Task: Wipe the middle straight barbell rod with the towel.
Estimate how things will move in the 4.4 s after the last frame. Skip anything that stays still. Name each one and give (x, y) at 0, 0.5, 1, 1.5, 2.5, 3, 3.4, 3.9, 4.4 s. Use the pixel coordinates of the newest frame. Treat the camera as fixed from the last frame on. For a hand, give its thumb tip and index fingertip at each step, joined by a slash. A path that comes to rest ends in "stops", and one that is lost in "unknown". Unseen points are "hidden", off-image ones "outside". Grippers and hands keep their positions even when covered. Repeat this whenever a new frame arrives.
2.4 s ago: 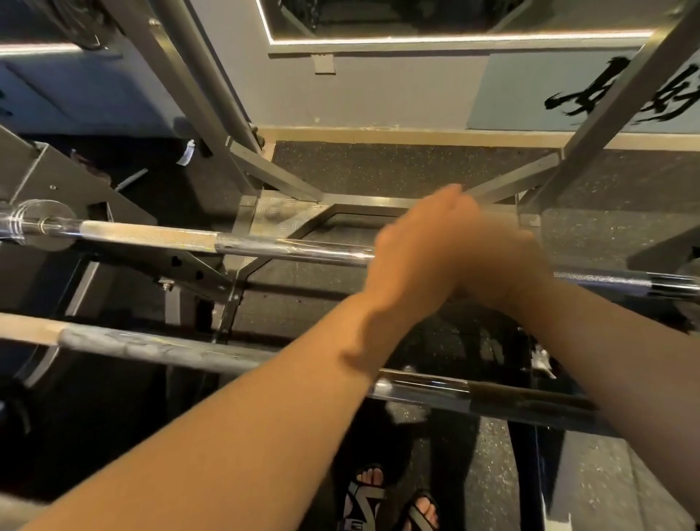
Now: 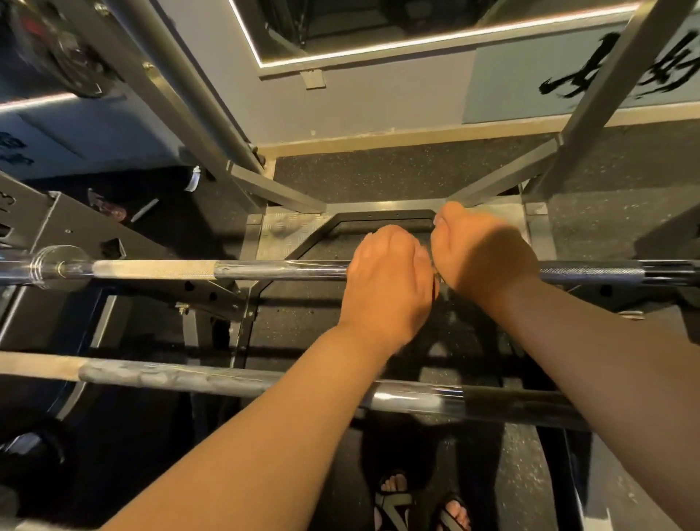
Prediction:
small orange towel: (433, 285) (399, 263) (371, 259) (389, 264) (408, 271) (361, 264) (406, 269) (410, 266) (372, 272)
left hand: (417, 247)/(413, 259) (375, 237)/(379, 245) (350, 249)/(360, 255) (375, 260)/(377, 251) (395, 272)/(389, 256) (341, 251)/(342, 254) (393, 266)/(398, 249) (396, 256)/(396, 256) (432, 265)/(438, 265)
right hand: (443, 219)/(448, 231) (449, 214)/(446, 219) (454, 211)/(444, 213) (459, 213)/(447, 218) (437, 238)/(441, 237) (441, 238)/(448, 243) (440, 243)/(445, 240) (438, 242)/(431, 243) (435, 227)/(431, 212)

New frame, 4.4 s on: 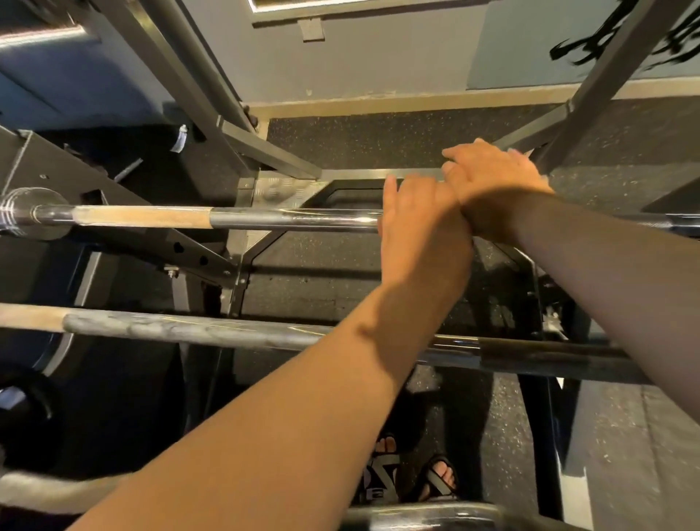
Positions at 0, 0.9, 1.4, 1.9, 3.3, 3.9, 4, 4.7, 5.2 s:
small orange towel: (382, 224) (369, 212) (455, 230) (392, 218) (342, 219) (319, 215) (264, 214) (280, 216) (241, 215)
left hand: (447, 217)/(453, 218) (443, 211)/(431, 192) (450, 192)/(435, 206) (379, 195)/(372, 214) (324, 192)/(325, 202) (297, 211)/(306, 197) (243, 200)/(253, 198) (254, 192)/(258, 197) (222, 202)/(231, 204)
right hand: (451, 178)/(445, 164) (458, 148)/(454, 140) (465, 140)/(459, 134) (463, 146)/(457, 146) (345, 167)/(348, 143) (355, 165)/(368, 155) (353, 167)/(368, 153) (356, 164)/(364, 159) (361, 170)/(356, 159)

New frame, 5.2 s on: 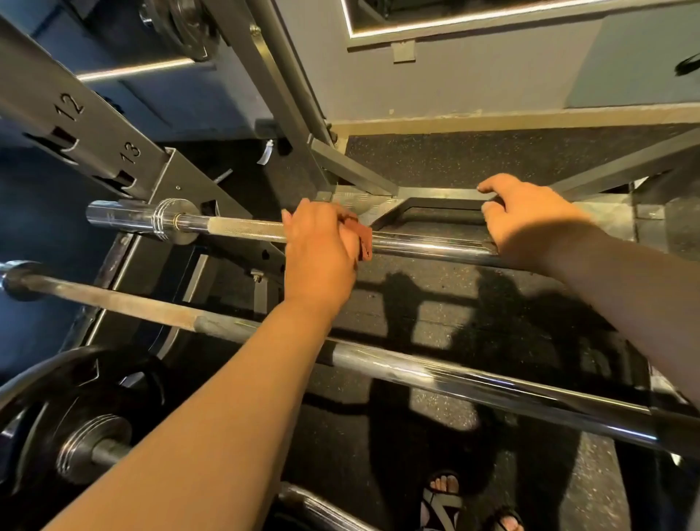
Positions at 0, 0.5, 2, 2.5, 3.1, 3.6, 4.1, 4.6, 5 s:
small orange towel: (359, 238) (450, 248) (562, 283) (496, 253) (543, 256) (455, 243) (415, 239) (487, 249) (394, 238)
left hand: (344, 224)/(349, 226) (429, 235)/(438, 230) (556, 259)/(557, 248) (482, 236)/(470, 238) (532, 241)/(510, 245) (434, 228)/(430, 226) (401, 228)/(401, 222) (466, 251)/(469, 233) (377, 226)/(376, 224)
right hand: (487, 199)/(477, 186) (494, 182)/(492, 165) (556, 190)/(550, 164) (572, 192)/(563, 165) (565, 188)/(557, 160) (567, 185)/(555, 162) (550, 192)/(541, 148) (546, 173)/(540, 144) (448, 189)/(454, 180)

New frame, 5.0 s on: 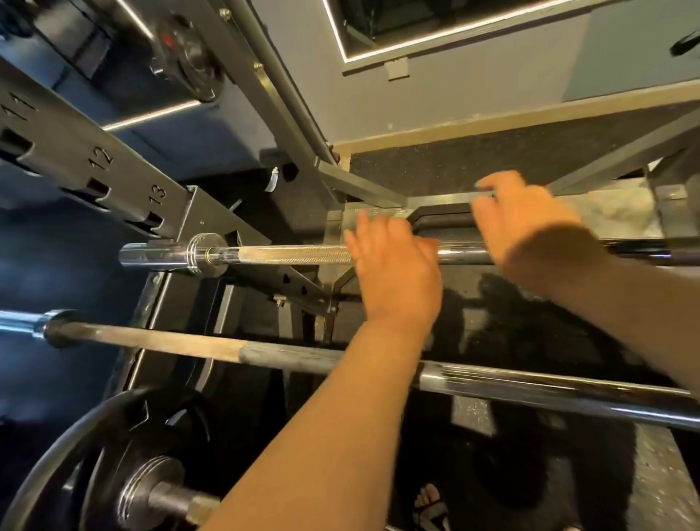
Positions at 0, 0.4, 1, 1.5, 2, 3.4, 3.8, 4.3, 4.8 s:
small orange towel: (430, 247) (325, 250) (382, 243) (299, 241) (289, 248) (255, 237) (293, 249) (312, 247) (329, 244)
left hand: (412, 237)/(410, 235) (308, 241)/(314, 240) (355, 222)/(364, 236) (287, 235)/(297, 244) (273, 245)/(282, 240) (263, 247)/(270, 244) (279, 241)/(288, 233) (304, 255)/(306, 234) (321, 261)/(327, 235)
right hand: (484, 193)/(486, 184) (433, 197)/(444, 182) (438, 195)/(445, 180) (437, 194)/(448, 193) (435, 200)/(445, 196) (364, 211)/(373, 194) (371, 212)/(366, 182) (371, 210)/(365, 177) (373, 206)/(362, 171)

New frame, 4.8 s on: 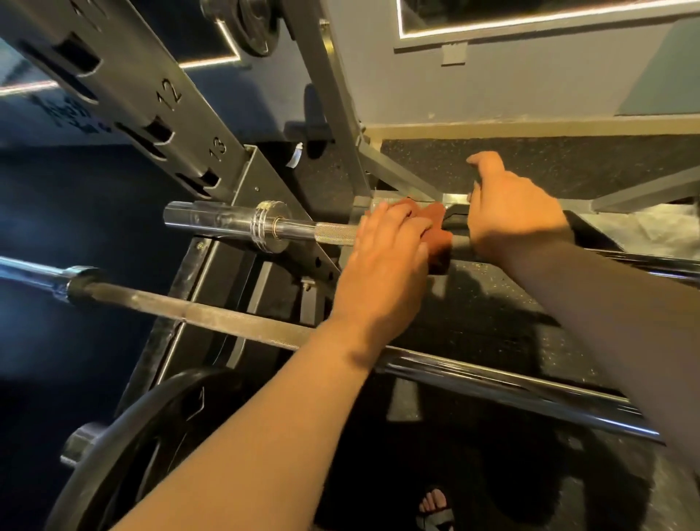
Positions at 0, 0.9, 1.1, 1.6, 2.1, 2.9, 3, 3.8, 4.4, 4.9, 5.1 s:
small orange towel: (431, 232) (419, 240) (416, 235) (384, 229) (358, 228) (416, 239) (420, 239) (424, 214) (373, 216) (432, 218) (378, 230)
left hand: (421, 251)/(426, 221) (411, 232)/(409, 232) (403, 242)/(409, 221) (376, 239)/(377, 217) (355, 223)/(357, 223) (396, 216)/(401, 229) (394, 217)/(395, 221) (451, 252)/(443, 222) (412, 251)/(396, 226) (447, 244)/(458, 243) (372, 228)/(380, 218)
right hand: (484, 195)/(475, 153) (478, 183)/(473, 152) (479, 183)/(476, 151) (480, 183)/(474, 149) (476, 173)/(474, 149) (467, 190)/(474, 189) (449, 200)/(457, 193) (444, 202)/(448, 186) (467, 199)/(467, 194) (447, 199)/(458, 191) (462, 191)/(462, 192)

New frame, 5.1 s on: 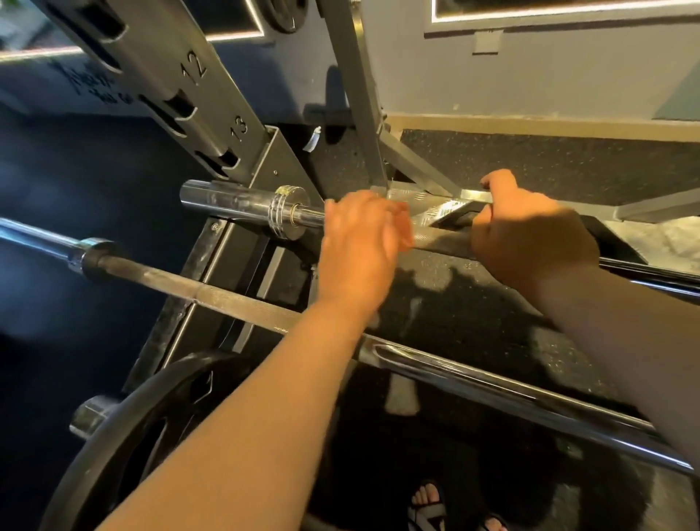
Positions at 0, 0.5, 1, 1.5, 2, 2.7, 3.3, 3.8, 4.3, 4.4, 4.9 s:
small orange towel: (399, 224) (424, 229) (465, 239) (436, 233) (397, 227) (473, 245) (443, 236) (399, 226) (359, 213) (357, 213) hidden
left hand: (393, 222)/(403, 212) (416, 234)/(424, 215) (463, 250)/(469, 233) (432, 227)/(428, 223) (382, 210)/(384, 213) (468, 246)/(468, 233) (438, 244)/(442, 220) (397, 232)/(395, 227) (357, 211)/(352, 212) (350, 211)/(342, 210) (343, 203)/(342, 201)
right hand: (494, 191)/(492, 191) (479, 199)/(483, 193) (480, 203)/(481, 178) (488, 197)/(483, 188) (495, 195)/(490, 182) (499, 182)/(498, 155) (504, 156)/(501, 152) (401, 190)/(413, 187) (405, 226)/(410, 197) (403, 225)/(410, 199) (391, 209)/(403, 206)

